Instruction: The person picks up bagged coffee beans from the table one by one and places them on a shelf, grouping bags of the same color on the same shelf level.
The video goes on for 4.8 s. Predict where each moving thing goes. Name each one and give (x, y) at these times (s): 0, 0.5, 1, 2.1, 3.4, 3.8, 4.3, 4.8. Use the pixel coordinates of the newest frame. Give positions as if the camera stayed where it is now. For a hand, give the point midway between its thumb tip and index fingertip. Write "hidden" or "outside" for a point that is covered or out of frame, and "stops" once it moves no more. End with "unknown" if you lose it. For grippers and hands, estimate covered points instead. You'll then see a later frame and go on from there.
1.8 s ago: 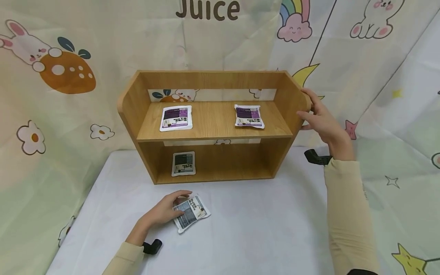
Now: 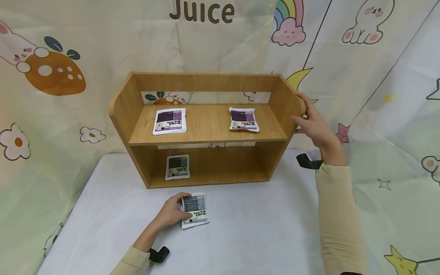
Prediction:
gray and white coffee bean bag: (195, 209) (197, 210) (201, 206) (219, 175) (235, 165) stops
left hand: (193, 207) (197, 209) (200, 204) (218, 174) (235, 162) (236, 161) stops

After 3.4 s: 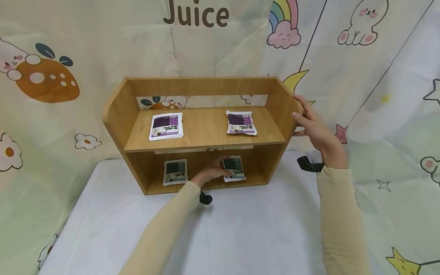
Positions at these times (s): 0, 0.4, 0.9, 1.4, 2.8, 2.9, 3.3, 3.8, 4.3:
left hand: (233, 165) (234, 164) (236, 162) (236, 163) (237, 168) (237, 168) (235, 166) (231, 173) (214, 190)

